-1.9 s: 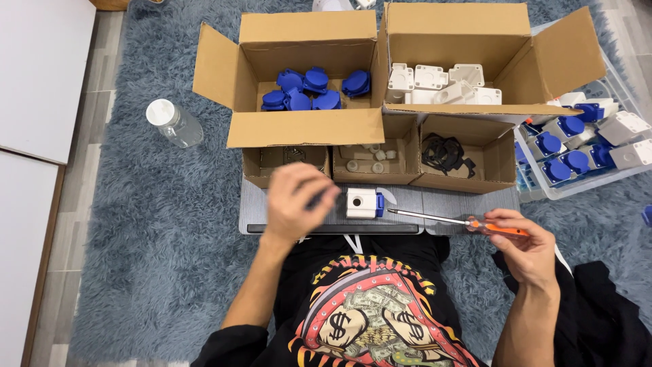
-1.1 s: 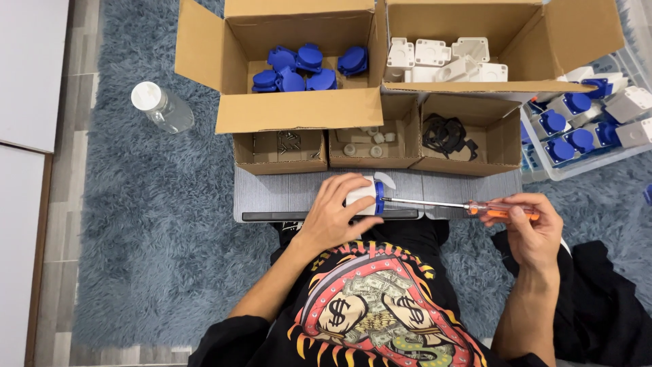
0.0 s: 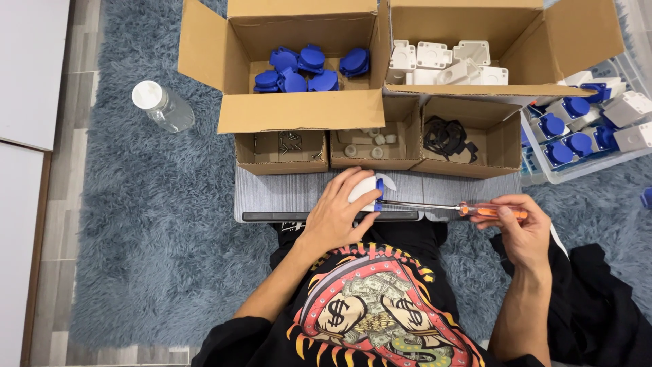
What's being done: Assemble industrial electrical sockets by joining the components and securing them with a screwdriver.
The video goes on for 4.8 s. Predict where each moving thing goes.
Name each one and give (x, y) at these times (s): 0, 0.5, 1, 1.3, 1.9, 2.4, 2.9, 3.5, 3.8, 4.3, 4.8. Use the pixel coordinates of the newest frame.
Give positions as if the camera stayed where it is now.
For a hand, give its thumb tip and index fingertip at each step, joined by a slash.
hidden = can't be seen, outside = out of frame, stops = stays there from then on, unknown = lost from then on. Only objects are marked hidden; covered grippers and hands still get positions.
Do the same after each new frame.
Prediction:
orange-handled screwdriver: (456, 208) (454, 207) (449, 208) (450, 208) (448, 208) (443, 204) (445, 199) (444, 199) (444, 200) stops
right hand: (500, 207)/(494, 204) (491, 204)/(483, 209) (479, 223)/(482, 204) (482, 206)/(475, 205) (482, 202)/(470, 205) (478, 201)/(464, 198) (473, 209)/(474, 196) (471, 210)/(471, 196) (473, 201)/(467, 195) (475, 201)/(467, 198) (480, 201)/(470, 202)

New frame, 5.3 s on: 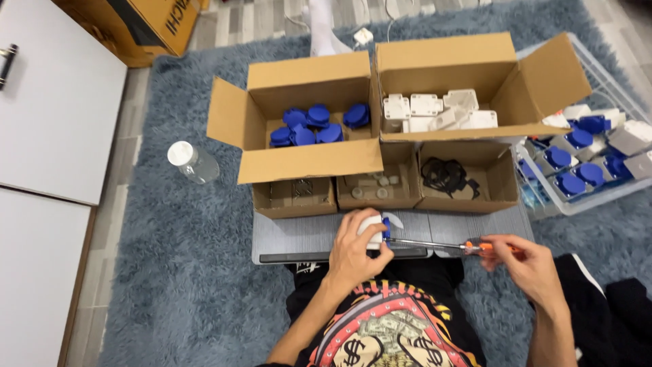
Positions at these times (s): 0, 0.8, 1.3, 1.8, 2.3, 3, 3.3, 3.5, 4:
orange-handled screwdriver: (458, 247) (460, 249) (458, 244) (465, 244) (472, 245) (477, 239) (477, 233) (476, 234) (476, 241)
left hand: (382, 243)/(384, 227) (380, 244)/(381, 229) (381, 242)/(382, 228) (383, 239)/(383, 227) (376, 236)/(376, 230) (314, 191)/(304, 199) (344, 216)/(336, 217) (379, 246)/(369, 223) (385, 252)/(375, 220)
right hand: (493, 241)/(482, 242) (492, 252)/(488, 246) (490, 257)/(488, 237) (498, 252)/(497, 244) (508, 252)/(505, 243) (514, 252)/(511, 239) (512, 251)/(508, 234) (522, 243)/(517, 232) (526, 244)/(524, 238)

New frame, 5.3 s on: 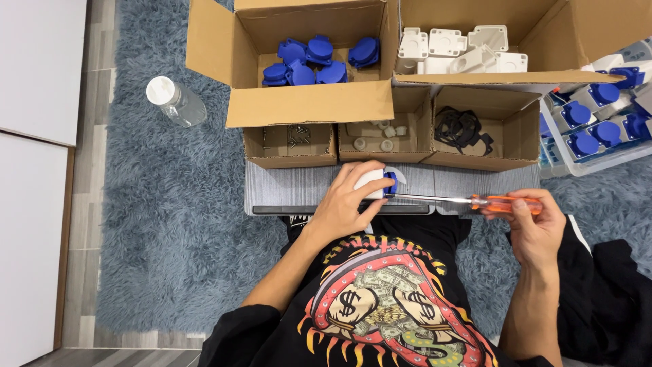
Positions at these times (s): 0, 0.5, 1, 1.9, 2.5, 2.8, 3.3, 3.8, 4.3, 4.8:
right hand: (516, 200)/(512, 197) (501, 215)/(503, 203) (501, 196)/(482, 203) (497, 205)/(493, 201) (496, 205)/(489, 200) (490, 220)/(498, 205) (494, 207)/(492, 201) (496, 203)/(489, 199) (500, 197)/(487, 200) (498, 205)/(488, 197)

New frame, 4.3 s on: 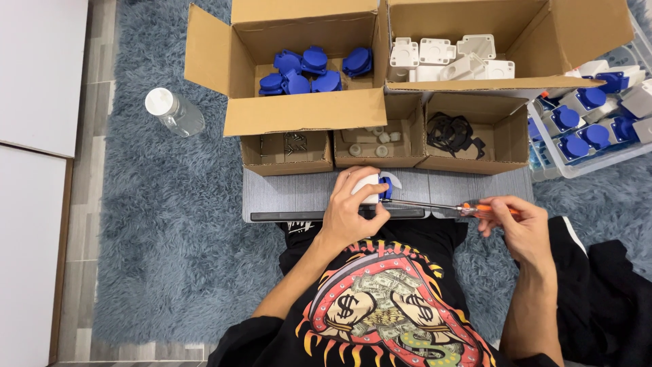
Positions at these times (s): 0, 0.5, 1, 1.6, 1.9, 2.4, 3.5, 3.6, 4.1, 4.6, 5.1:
orange-handled screwdriver: (456, 208) (456, 208) (457, 208) (457, 209) (458, 209) (465, 211) (484, 201) (485, 201) (477, 208) (466, 208) (463, 210)
left hand: (378, 202)/(384, 189) (378, 202)/(385, 189) (379, 201)/(385, 188) (379, 201)/(385, 188) (381, 200)/(385, 188) (387, 203)/(390, 195) (380, 206)/(369, 172) (380, 207)/(371, 175) (382, 207)/(374, 196) (383, 205)/(384, 192) (383, 205)/(388, 191)
right hand: (494, 200)/(481, 203) (492, 208)/(482, 201) (488, 224)/(491, 214) (488, 219)/(486, 209) (488, 224)/(491, 215) (499, 228)/(503, 222) (534, 209)/(533, 201) (534, 208)/(533, 202) (525, 213)/(524, 205) (511, 212)/(510, 204) (504, 210)/(497, 204)

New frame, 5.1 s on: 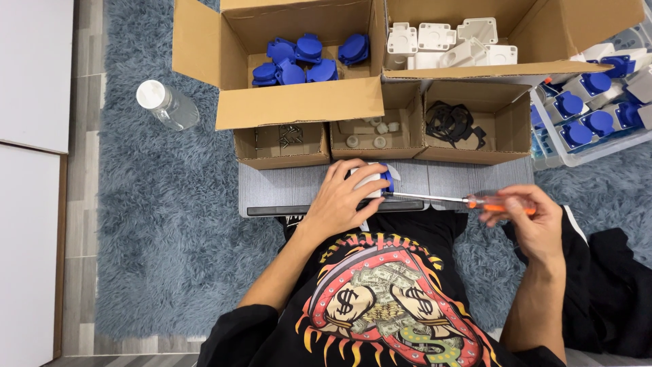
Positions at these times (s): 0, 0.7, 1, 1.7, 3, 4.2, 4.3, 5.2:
right hand: (507, 200)/(499, 194) (511, 201)/(494, 183) (497, 202)/(493, 193) (493, 204)/(493, 192) (495, 193)/(481, 200) (497, 196)/(484, 197) (492, 197)/(484, 200) (507, 210)/(508, 205)

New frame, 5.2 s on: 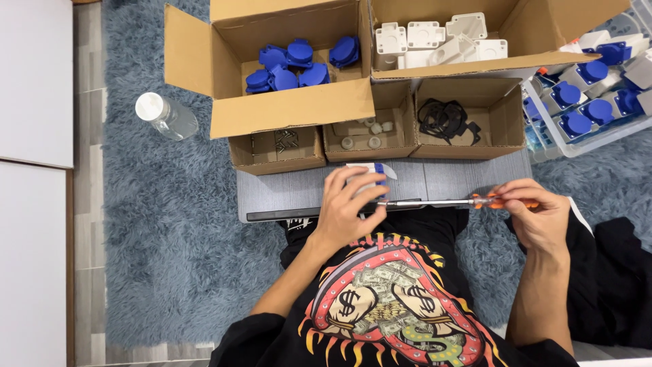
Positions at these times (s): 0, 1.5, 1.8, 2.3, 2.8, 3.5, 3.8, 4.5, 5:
orange-handled screwdriver: (464, 201) (441, 177) (441, 176) (442, 173) (442, 173) (442, 173) (442, 173) (442, 173) (444, 178)
blue lidded socket insert: (380, 177) (378, 183) (379, 188) (373, 189) (372, 186) (379, 196) (377, 200) (321, 185) (329, 178)
left hand: (383, 201)/(385, 191) (381, 202)/(385, 176) (385, 210)/(381, 185) (380, 208)/(383, 174) (379, 208)/(380, 176) (389, 219)/(389, 188) (389, 224)/(382, 190) (323, 204)/(316, 171) (308, 178)/(329, 156)
right hand: (505, 203)/(505, 198) (461, 189)/(461, 182) (461, 189)/(461, 182) (424, 192)/(423, 186) (388, 201)/(384, 179) (397, 188)/(394, 179) (402, 194)/(401, 190) (438, 172)/(437, 164) (441, 177)/(428, 174)

